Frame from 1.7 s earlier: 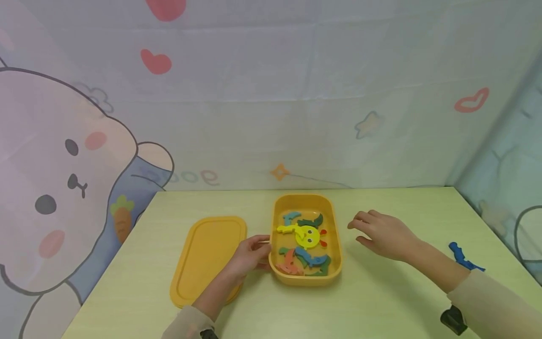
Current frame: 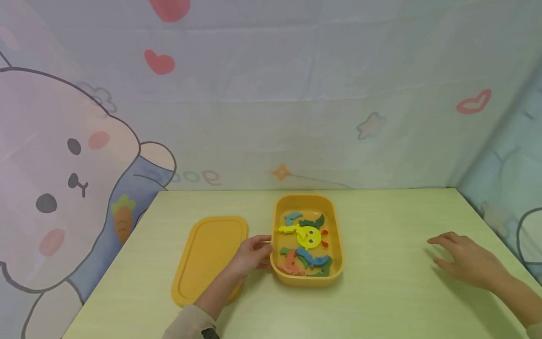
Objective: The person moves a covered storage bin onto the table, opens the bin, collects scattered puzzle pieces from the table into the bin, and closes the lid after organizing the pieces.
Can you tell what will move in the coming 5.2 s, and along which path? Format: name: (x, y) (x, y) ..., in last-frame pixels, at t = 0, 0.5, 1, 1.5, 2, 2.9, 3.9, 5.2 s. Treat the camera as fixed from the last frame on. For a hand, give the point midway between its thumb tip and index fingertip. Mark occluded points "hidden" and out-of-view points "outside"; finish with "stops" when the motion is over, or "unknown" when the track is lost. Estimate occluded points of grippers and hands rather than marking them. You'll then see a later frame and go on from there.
dark blue puzzle piece: hidden (462, 258) (463, 260) (463, 258) (461, 256) (460, 254) (455, 249) (411, 225)
right hand: (419, 247) (437, 250) (438, 253) (439, 249) (439, 247) (443, 245) (441, 243) (397, 223)

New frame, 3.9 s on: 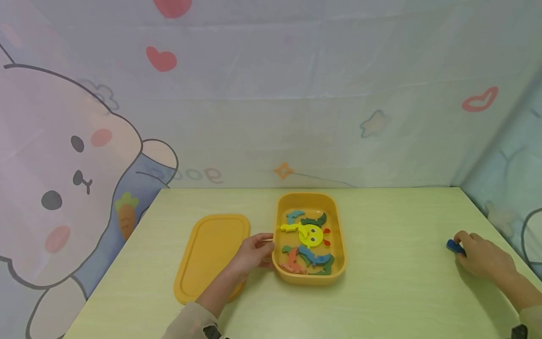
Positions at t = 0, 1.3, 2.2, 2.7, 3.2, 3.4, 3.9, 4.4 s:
dark blue puzzle piece: (458, 249) (413, 225) (381, 218) (361, 217) (344, 219) (336, 220) (321, 226) (313, 232)
right hand: (444, 243) (400, 222) (371, 217) (352, 216) (337, 218) (330, 220) (316, 226) (308, 230)

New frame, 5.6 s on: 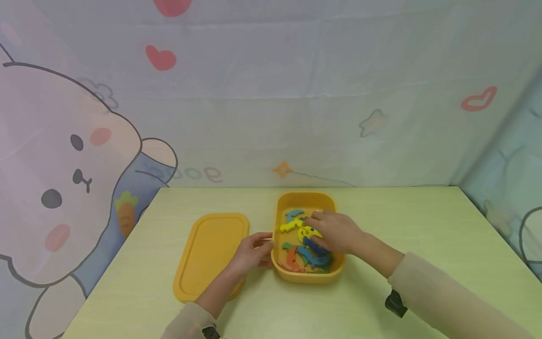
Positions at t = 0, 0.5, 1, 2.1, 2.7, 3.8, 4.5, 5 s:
left hand: (272, 234) (262, 232) (247, 235) (204, 235) (194, 240) (191, 246) (190, 245) (187, 252)
right hand: (303, 230) (299, 230) (287, 230) (250, 236) (236, 247) (238, 259) (238, 253) (238, 253)

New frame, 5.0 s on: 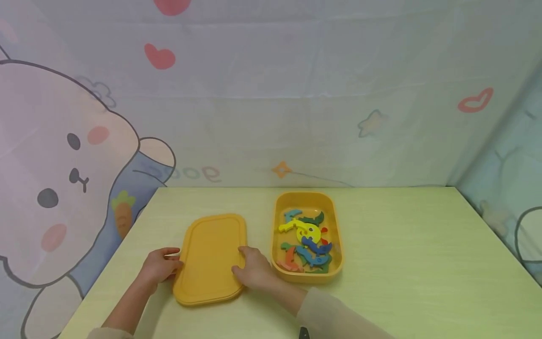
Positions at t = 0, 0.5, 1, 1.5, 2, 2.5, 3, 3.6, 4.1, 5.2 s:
yellow bin lid: (211, 258) (206, 254) (204, 244) (213, 239) (227, 233) (245, 230) (263, 227) (285, 225) (300, 228) (306, 232)
left hand: (185, 252) (178, 249) (177, 241) (185, 235) (198, 229) (214, 225) (232, 221) (253, 218) (266, 220) (272, 223)
right hand: (237, 253) (235, 244) (239, 229) (247, 227) (260, 222) (276, 220) (293, 219) (315, 219) (329, 222) (335, 229)

